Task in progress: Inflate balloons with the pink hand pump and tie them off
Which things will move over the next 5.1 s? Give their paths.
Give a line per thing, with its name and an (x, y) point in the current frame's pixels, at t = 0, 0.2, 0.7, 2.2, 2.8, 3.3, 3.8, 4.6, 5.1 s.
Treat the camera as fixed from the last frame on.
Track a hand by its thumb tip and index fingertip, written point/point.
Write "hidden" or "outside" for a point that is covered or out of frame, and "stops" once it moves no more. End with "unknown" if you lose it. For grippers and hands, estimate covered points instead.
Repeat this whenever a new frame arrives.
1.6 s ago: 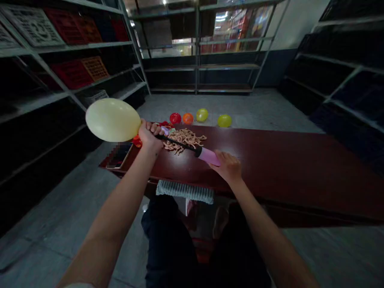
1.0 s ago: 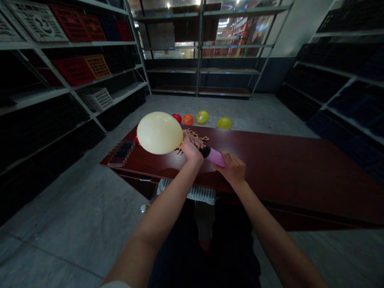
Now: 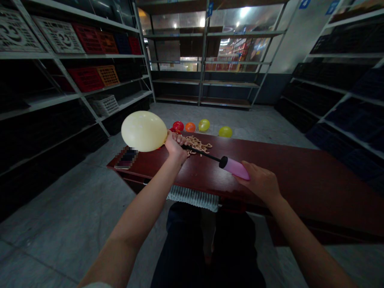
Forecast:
pale yellow balloon: (144, 131) (149, 131) (160, 135) (162, 133) (143, 128) (145, 132) (156, 133) (128, 124) (154, 122)
pink hand pump: (231, 166) (227, 164) (213, 158) (216, 161) (226, 165) (225, 168) (215, 160) (222, 162) (219, 159)
left hand: (170, 128)/(174, 139) (175, 128)/(180, 141) (184, 132)/(187, 142) (187, 134)/(189, 145) (172, 130)/(170, 137) (173, 129)/(176, 141) (183, 133)/(186, 145) (160, 120)/(163, 134) (185, 123)/(190, 140)
right hand: (236, 173)/(242, 164) (231, 172)/(237, 162) (220, 166)/(226, 158) (220, 171)/(226, 162) (233, 174)/(238, 163) (230, 178)/(231, 166) (224, 168)/(227, 157) (227, 172)/(230, 159) (222, 171)/(222, 157)

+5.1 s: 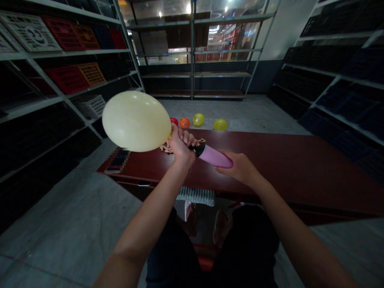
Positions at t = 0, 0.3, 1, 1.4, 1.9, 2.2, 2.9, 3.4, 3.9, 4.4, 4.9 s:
pale yellow balloon: (137, 122) (143, 128) (121, 129) (143, 126) (147, 139) (131, 133) (141, 128) (136, 136) (118, 123) (157, 132) (133, 123)
pink hand pump: (211, 155) (209, 154) (222, 158) (214, 158) (214, 160) (224, 162) (210, 157) (211, 158) (212, 154) (214, 155) (206, 156)
left hand: (171, 120)/(179, 138) (174, 126)/(178, 139) (153, 123)/(156, 134) (173, 125)/(180, 141) (177, 135)/(178, 144) (164, 130)/(164, 139) (173, 125)/(180, 141) (167, 132)/(168, 141) (153, 120)/(157, 130) (187, 130)/(192, 141) (166, 125)/(169, 135)
right hand: (215, 167)/(215, 152) (216, 164)/(218, 149) (230, 168)/(232, 155) (220, 168)/(221, 156) (221, 170)/(223, 158) (232, 172)/(234, 160) (216, 168)/(218, 157) (219, 166)/(223, 155) (219, 162)/(221, 153) (218, 162)/(222, 154) (214, 162)/(216, 155)

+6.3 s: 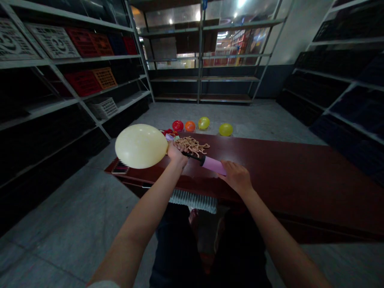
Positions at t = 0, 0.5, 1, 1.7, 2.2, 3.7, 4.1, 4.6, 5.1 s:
pale yellow balloon: (142, 146) (130, 133) (139, 145) (125, 138) (137, 137) (136, 137) (132, 131) (114, 125) (136, 128)
pink hand pump: (211, 164) (226, 164) (206, 163) (223, 166) (215, 164) (212, 159) (218, 161) (225, 165) (216, 160)
left hand: (175, 139)/(174, 147) (165, 130)/(166, 140) (175, 135)/(178, 147) (161, 132)/(163, 142) (173, 132)/(179, 146) (177, 129)/(182, 143) (170, 130)/(171, 138) (158, 124)/(161, 134) (177, 127)/(184, 142)
right hand: (219, 170)/(222, 162) (235, 171)/(239, 161) (214, 172)/(219, 163) (231, 174)/(237, 165) (219, 174)/(224, 165) (217, 169)/(223, 158) (228, 170)/(234, 159) (233, 175)/(235, 162) (220, 171)/(224, 159)

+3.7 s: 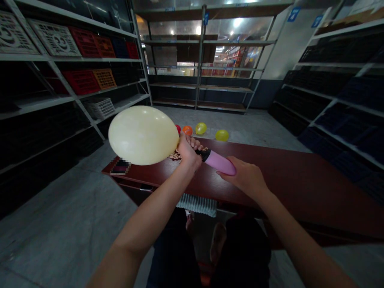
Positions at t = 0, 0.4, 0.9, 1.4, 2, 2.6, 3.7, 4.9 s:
pale yellow balloon: (143, 135) (140, 129) (123, 122) (146, 126) (142, 135) (151, 140) (142, 137) (137, 135)
pink hand pump: (216, 161) (222, 163) (229, 167) (220, 162) (232, 174) (216, 167) (230, 171) (233, 168)
left hand: (184, 131)/(188, 144) (176, 131)/(176, 139) (165, 124)/(167, 135) (185, 128)/(191, 143) (177, 134)/(177, 143) (187, 137)/(191, 148) (177, 136)/(180, 146) (172, 131)/(177, 141)
right hand: (220, 171)/(226, 160) (231, 173)/(236, 162) (236, 177)/(236, 165) (224, 173)/(227, 161) (240, 183)/(241, 174) (221, 176)/(224, 168) (234, 178)/(237, 171) (237, 176)/(241, 170)

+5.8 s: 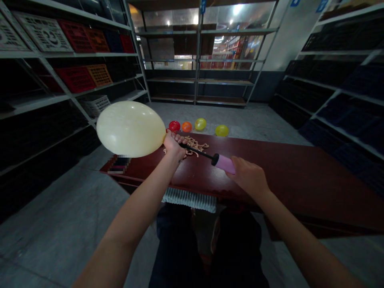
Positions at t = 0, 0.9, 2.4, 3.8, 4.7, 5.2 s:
pale yellow balloon: (131, 129) (144, 141) (143, 127) (141, 128) (158, 135) (122, 121)
pink hand pump: (223, 162) (208, 161) (212, 159) (221, 163) (218, 161) (216, 161)
left hand: (170, 130)/(172, 138) (181, 136)/(184, 145) (179, 132)/(179, 140) (178, 129)/(179, 140) (196, 136)/(200, 147) (168, 124)/(169, 134)
right hand: (228, 169)/(233, 163) (213, 169)/(218, 163) (217, 167)/(222, 161) (226, 170)/(230, 161) (220, 166)/(224, 158) (220, 165)/(221, 158)

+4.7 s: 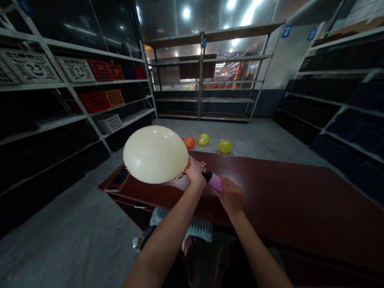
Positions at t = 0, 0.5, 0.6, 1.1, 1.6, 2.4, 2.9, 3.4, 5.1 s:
pale yellow balloon: (155, 154) (122, 143) (108, 137) (154, 130) (158, 142) (133, 142) (157, 151) (119, 139) hidden
left hand: (192, 155)/(196, 167) (165, 144)/(164, 154) (159, 141)/(160, 151) (188, 142)/(190, 155) (193, 149)/(192, 161) (176, 138)/(181, 150) (195, 150)/(198, 162) (166, 144)/(165, 154) unknown
right hand: (217, 186)/(221, 178) (216, 185)/(218, 177) (216, 185)/(217, 178) (218, 184)/(222, 177) (218, 184)/(221, 178) (218, 184)/(222, 178) (219, 183)/(223, 178) (222, 186)/(222, 179) (200, 187)/(194, 180)

